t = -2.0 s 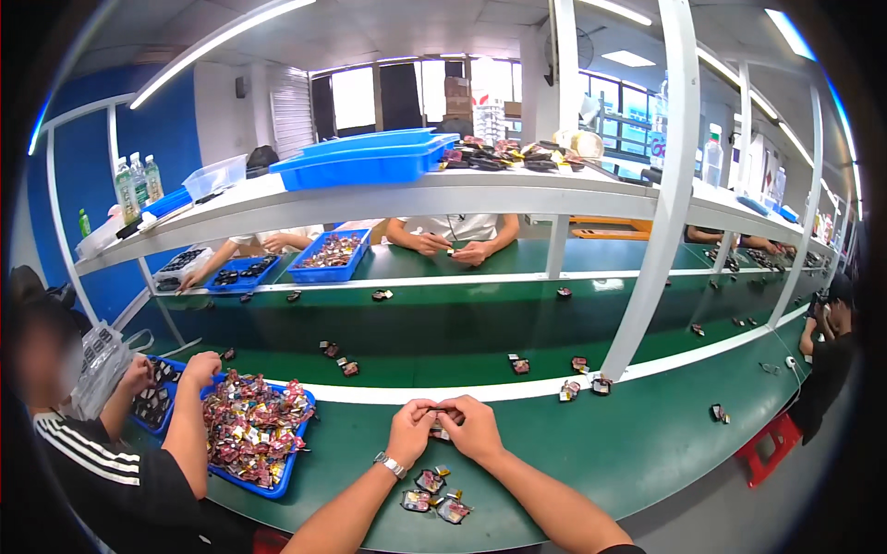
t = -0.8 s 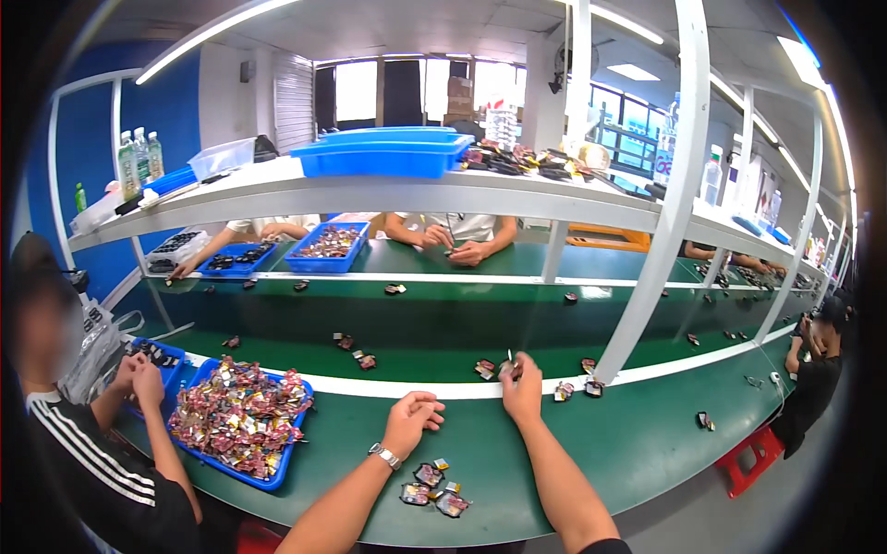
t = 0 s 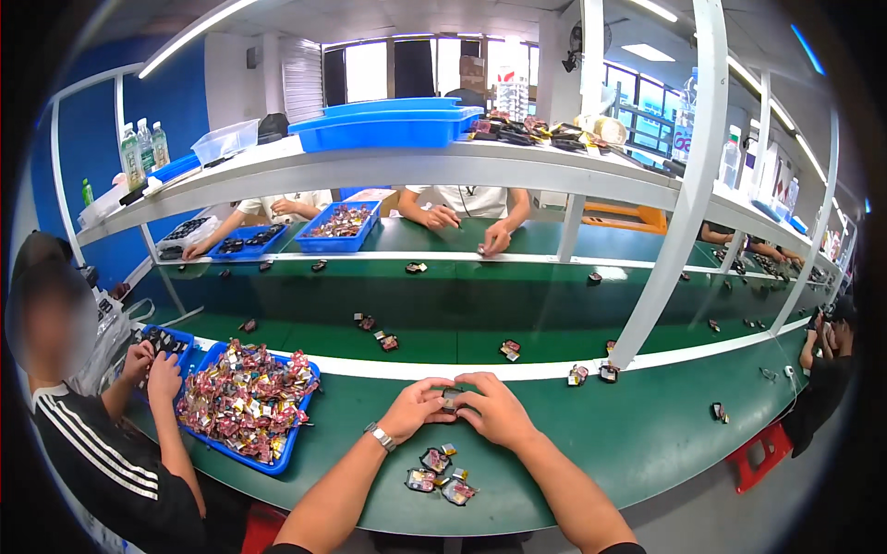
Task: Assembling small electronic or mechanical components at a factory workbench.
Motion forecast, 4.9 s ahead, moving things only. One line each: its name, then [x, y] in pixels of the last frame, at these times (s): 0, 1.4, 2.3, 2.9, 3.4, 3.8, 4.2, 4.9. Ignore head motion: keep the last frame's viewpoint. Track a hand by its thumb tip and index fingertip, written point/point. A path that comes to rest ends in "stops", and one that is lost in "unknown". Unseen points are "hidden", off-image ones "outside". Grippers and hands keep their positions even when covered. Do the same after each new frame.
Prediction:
black casing with red circuit board and battery: [450, 402] [458, 401] [460, 394] [456, 400] [459, 400] [458, 407] [495, 348] [528, 343]
black casing with red circuit board and battery: [388, 342] [388, 342] [388, 342] [388, 342] [388, 342] [388, 342] [388, 342] [445, 375]
left hand: [445, 401]/[454, 385] [445, 400]/[455, 390] [442, 397]/[449, 385] [444, 397]/[452, 385] [446, 397]/[453, 386] [447, 395]/[452, 389] [434, 386]/[437, 377] [429, 396]/[434, 377]
right hand: [463, 413]/[459, 402] [456, 411]/[453, 402] [451, 409]/[447, 396] [454, 402]/[455, 395] [454, 401]/[456, 394] [458, 398]/[460, 388] [498, 347]/[502, 341] [458, 385]/[469, 357]

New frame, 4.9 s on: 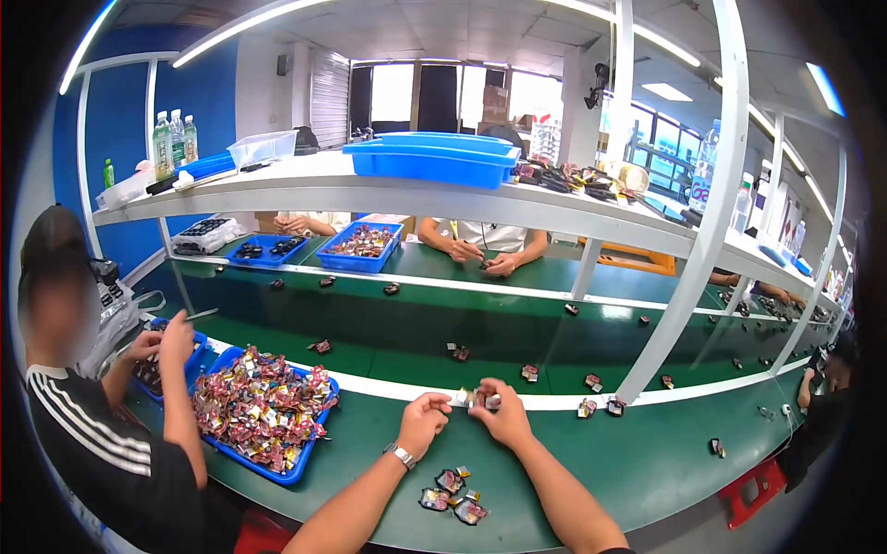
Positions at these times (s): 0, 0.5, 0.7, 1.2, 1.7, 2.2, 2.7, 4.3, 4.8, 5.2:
black casing with red circuit board and battery: [485, 400] [501, 432] [509, 425] [506, 425] [504, 428] [511, 427] [517, 426] [510, 421] stops
left hand: [445, 419]/[451, 401] [460, 420]/[471, 414] [461, 422]/[471, 413] [458, 422]/[468, 411] [461, 425]/[471, 413] [464, 432]/[474, 415] [461, 425]/[470, 415] [457, 420]/[463, 408] stops
right hand: [473, 410]/[486, 384] [474, 444]/[474, 411] [471, 429]/[475, 412] [476, 430]/[473, 422] [477, 434]/[475, 427] [476, 435]/[476, 430] [472, 435]/[471, 428] [468, 425]/[468, 416] stops

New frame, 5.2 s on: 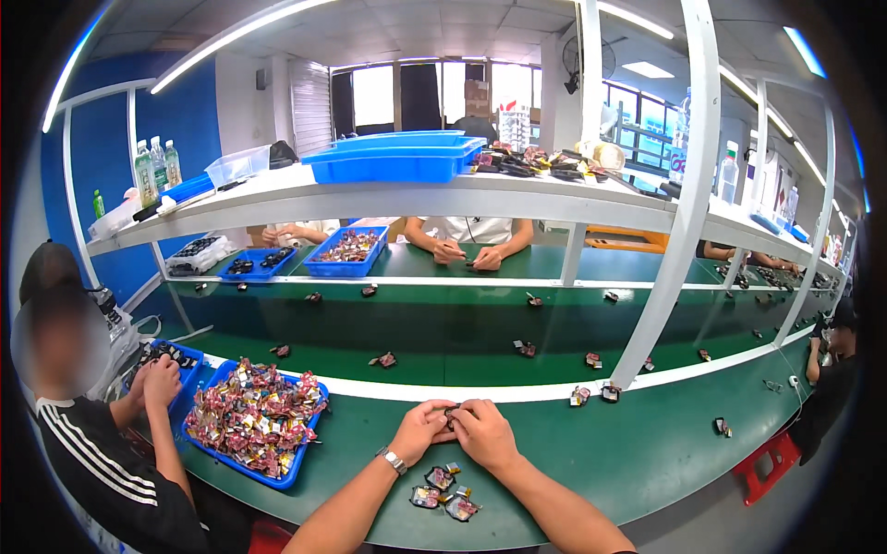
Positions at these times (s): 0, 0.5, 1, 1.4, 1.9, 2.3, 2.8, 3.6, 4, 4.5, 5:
black casing with red circuit board and battery: [452, 417] [453, 418] [460, 425] [488, 379] [574, 371] stops
black casing with red circuit board and battery: [527, 349] [527, 349] [527, 349] [527, 349] [547, 346] [434, 412] [435, 422] [453, 420] stops
right hand: [457, 422]/[456, 414] [457, 421]/[456, 414] [456, 416]/[460, 407] [484, 372]/[491, 368] [555, 360]/[568, 339] [487, 421]/[479, 384] [462, 436]/[455, 424] [457, 433]/[457, 426] [459, 428]/[460, 424] [456, 427]/[455, 421] [455, 427]/[452, 418]

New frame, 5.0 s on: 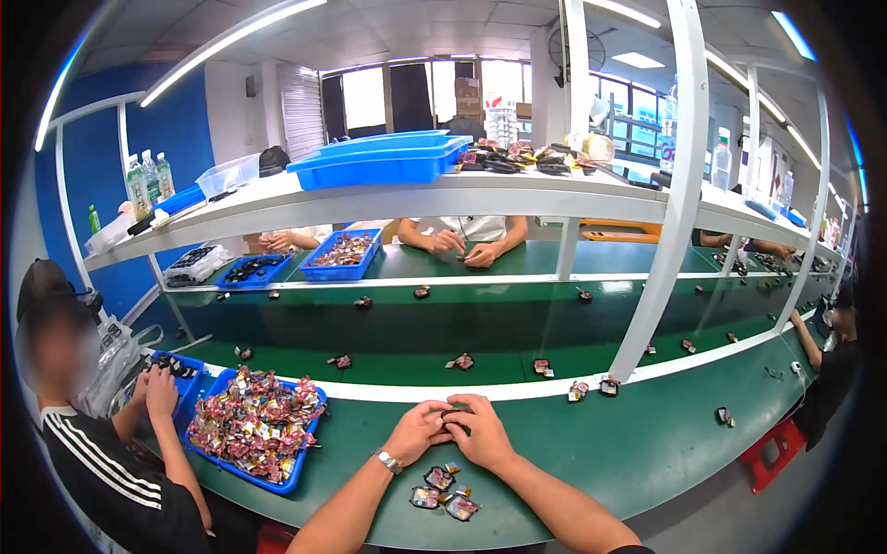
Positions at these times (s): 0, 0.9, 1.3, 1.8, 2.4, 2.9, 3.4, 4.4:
black casing with red circuit board and battery: [449, 420] [447, 413] [447, 416] [449, 414] [448, 407] [469, 366] [502, 367] [502, 367]
black casing with red circuit board and battery: [463, 361] [463, 361] [463, 361] [463, 361] [463, 361] [463, 361] [508, 362] [445, 427]
left hand: [443, 418]/[448, 409] [440, 415]/[443, 403] [440, 415]/[444, 403] [442, 416]/[448, 405] [438, 414]/[441, 400] [445, 409]/[446, 396] [441, 400]/[441, 403] [448, 420]/[463, 417]
right hand: [452, 426]/[449, 417] [450, 426]/[445, 415] [452, 419]/[450, 412] [454, 421]/[450, 413] [449, 423]/[446, 409] [460, 374]/[464, 358] [530, 362]/[539, 342] [470, 439]/[459, 402]

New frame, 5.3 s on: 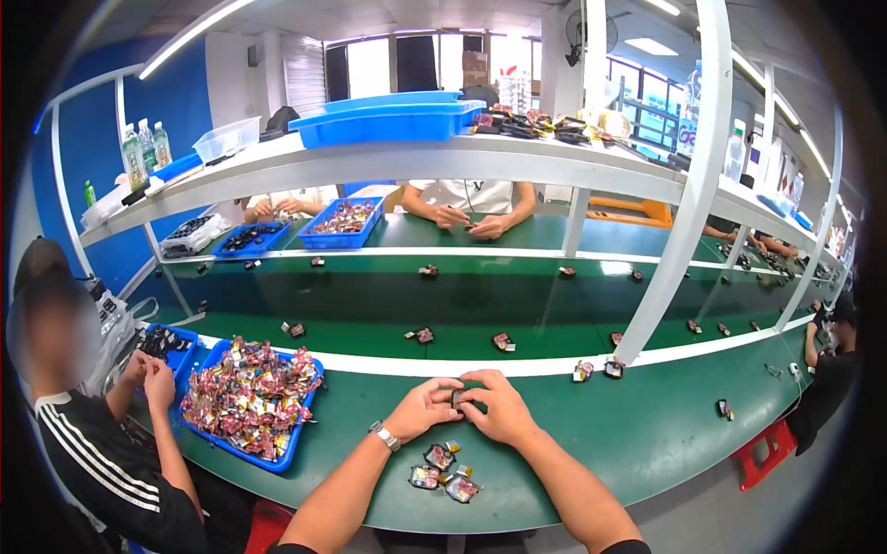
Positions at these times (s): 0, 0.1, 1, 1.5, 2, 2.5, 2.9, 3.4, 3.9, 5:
black casing with red circuit board and battery: [459, 399] [461, 402] [483, 401] [486, 393] [530, 386] [503, 394] [485, 393] [497, 385] [433, 361] hidden
black casing with red circuit board and battery: [421, 334] [421, 334] [421, 334] [421, 334] [421, 334] [421, 334] [421, 334] [421, 334] [421, 334] [447, 398]
left hand: [453, 408]/[462, 388] [454, 408]/[463, 388] [449, 397]/[456, 387] [449, 398]/[454, 386] [447, 397]/[450, 385] [446, 394]/[454, 383] [447, 394]/[453, 383] [449, 396]/[455, 384] [435, 381]/[429, 362] [438, 380]/[452, 386]
right hand: [466, 408]/[464, 401] [466, 410]/[464, 403] [461, 405]/[458, 397] [458, 407]/[453, 397] [456, 407]/[451, 396] [461, 399]/[459, 392] [459, 400]/[459, 393] [461, 398]/[462, 395] [447, 372]/[450, 353] [470, 402]/[473, 370]

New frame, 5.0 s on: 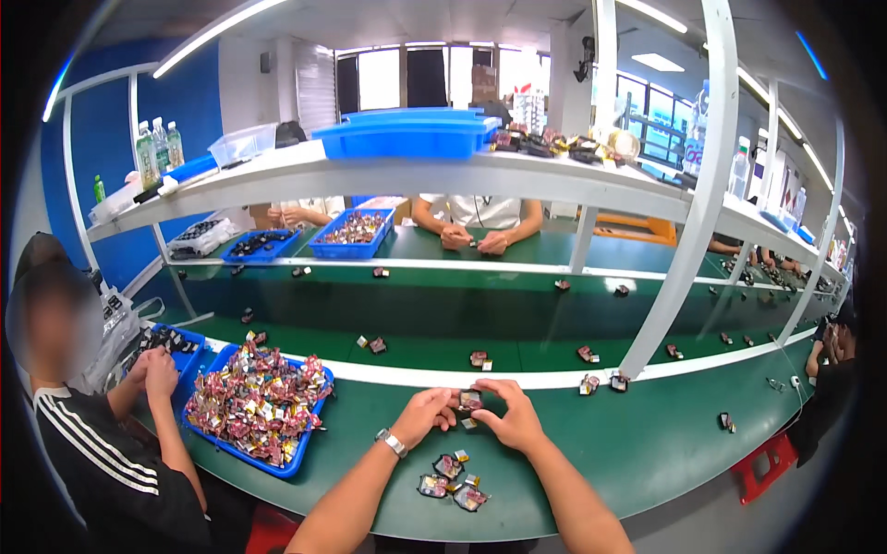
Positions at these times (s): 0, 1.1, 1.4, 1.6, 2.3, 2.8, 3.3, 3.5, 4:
black casing with red circuit board and battery: [470, 400] [493, 397] [470, 401] [460, 391] [493, 391] [494, 394] [502, 387] [507, 384] [489, 389]
left hand: [446, 390]/[459, 395] [455, 404]/[462, 387] [449, 415]/[457, 394] [450, 415]/[458, 395] [445, 411]/[455, 396] stops
right hand: [478, 412]/[482, 380] [467, 416]/[466, 407] [463, 414]/[463, 408] [463, 413]/[463, 410] [459, 415]/[457, 408] [457, 416]/[455, 407] [454, 418]/[451, 406] [453, 414]/[452, 401] [459, 408]/[457, 401]

